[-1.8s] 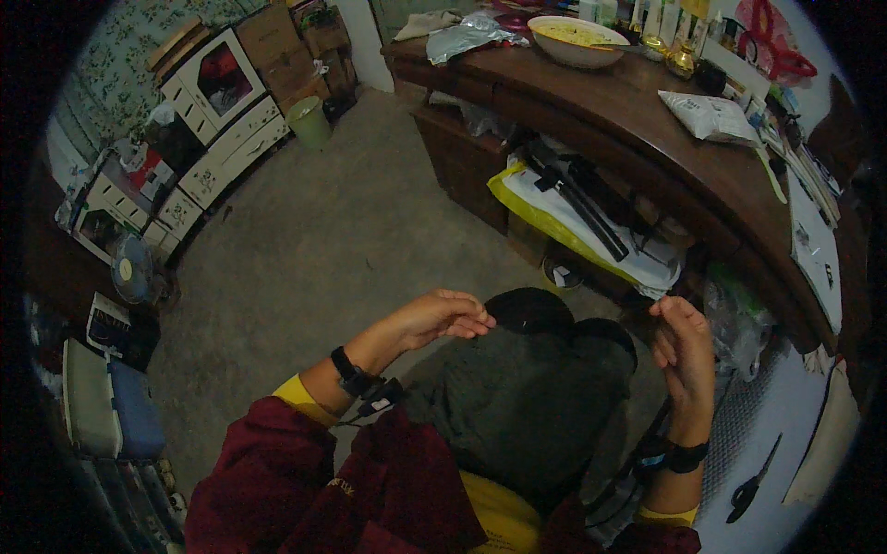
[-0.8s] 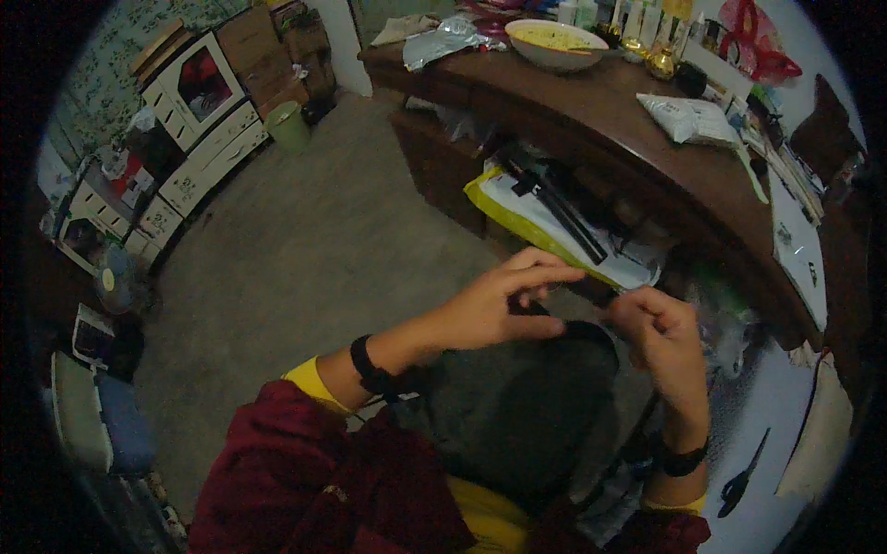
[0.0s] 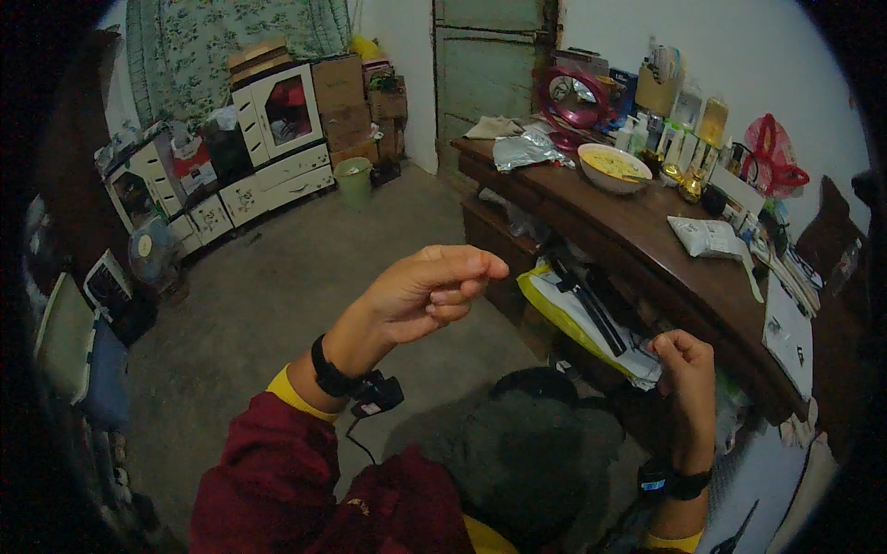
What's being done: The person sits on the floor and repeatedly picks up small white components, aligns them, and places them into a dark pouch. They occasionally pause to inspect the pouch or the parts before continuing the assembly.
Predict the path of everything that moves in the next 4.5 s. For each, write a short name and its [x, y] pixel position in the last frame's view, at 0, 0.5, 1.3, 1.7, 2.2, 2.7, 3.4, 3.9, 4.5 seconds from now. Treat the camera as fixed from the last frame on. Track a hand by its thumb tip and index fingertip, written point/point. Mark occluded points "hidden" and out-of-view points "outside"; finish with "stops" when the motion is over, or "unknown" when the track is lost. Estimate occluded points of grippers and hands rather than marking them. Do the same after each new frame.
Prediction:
thin sewing thread: [577, 307] [559, 319] [565, 342] [557, 365] [575, 371] [580, 362] [576, 368] [563, 374] [569, 362]
small sewing needle: [650, 343] hidden hidden hidden hidden hidden hidden hidden [571, 361]
left hand: [475, 259]/[496, 274] [505, 288]/[515, 300] [520, 307]/[535, 277] [537, 370]/[564, 315] [555, 361]/[567, 364] [535, 310]/[564, 351] [554, 360]/[564, 362] [550, 377]/[565, 362] [554, 365]/[556, 357]
right hand: [661, 338]/[652, 352] [649, 347]/[657, 321] [589, 339]/[575, 344] [573, 361]/[568, 369] [597, 354]/[587, 365] [603, 353]/[594, 364] [591, 356]/[587, 364] [570, 381]/[570, 378] [581, 365]/[576, 371]

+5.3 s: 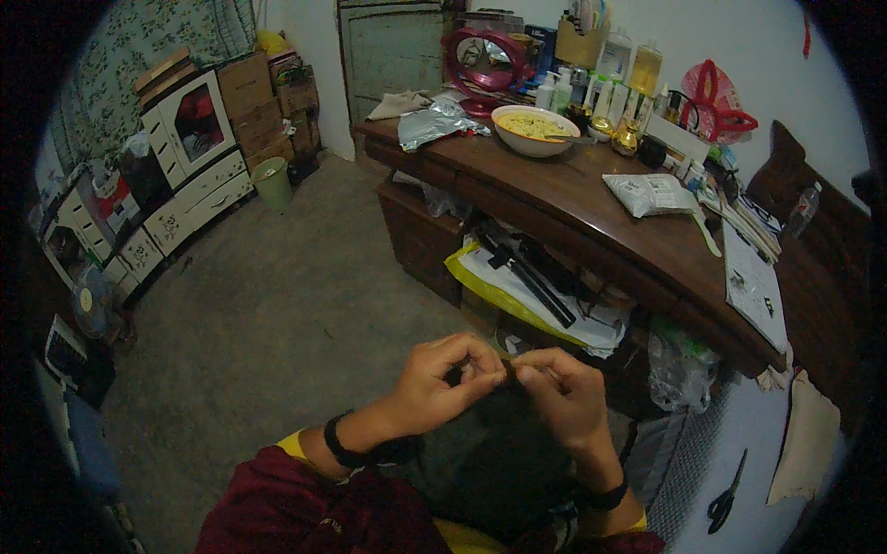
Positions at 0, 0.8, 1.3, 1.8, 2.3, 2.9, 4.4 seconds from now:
thin sewing thread: [507, 366] [503, 376] [499, 388] [507, 397] [574, 467] [563, 463] [536, 393]
small sewing needle: [509, 361] [504, 378] [528, 385] [550, 390] hidden hidden [544, 391]
left hand: [497, 378]/[484, 375] [494, 403]/[503, 358] [486, 391]/[497, 374] [460, 411]/[467, 389] outside outside/[540, 550] [518, 400]/[522, 389]
right hand: [523, 368]/[519, 353] [520, 373]/[506, 381] [504, 394]/[493, 392] [567, 378]/[554, 379] [588, 378]/[570, 380] [605, 376]/[589, 382] [558, 388]/[551, 389]

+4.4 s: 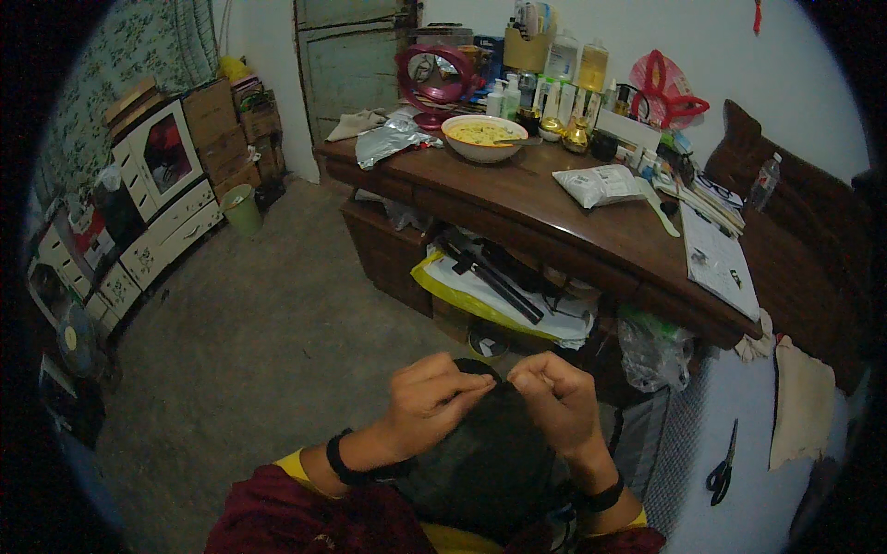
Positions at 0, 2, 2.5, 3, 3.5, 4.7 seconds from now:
thin sewing thread: [500, 382] [489, 400] [487, 407] [488, 411] [487, 403] [488, 391]
small sewing needle: [507, 379] [490, 393] [483, 399] [491, 397] [495, 397] [520, 388]
left hand: [484, 391]/[486, 379] [479, 411]/[483, 400] [483, 420]/[482, 414] [484, 427]/[464, 419] [483, 423]/[465, 413] [452, 396]/[452, 389]
right hand: [520, 375]/[514, 377] [507, 386]/[496, 391] [498, 396]/[488, 398] [503, 397]/[493, 399] [510, 397]/[501, 398] [534, 386]/[526, 389]

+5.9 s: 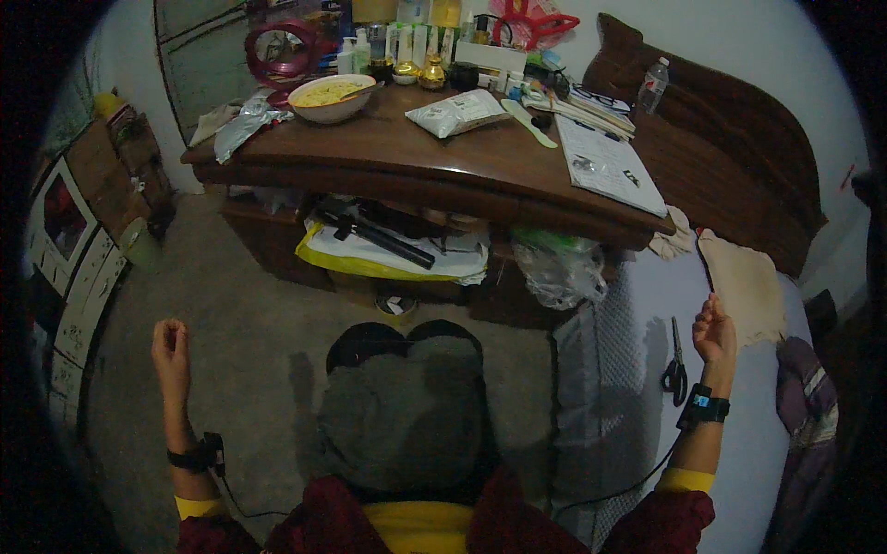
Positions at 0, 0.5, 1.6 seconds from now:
left hand: [180, 327]/[181, 329] [169, 328]/[168, 322] [238, 416]/[236, 416]
right hand: [716, 299]/[712, 298] [730, 310]/[724, 308] [704, 414]/[702, 417]

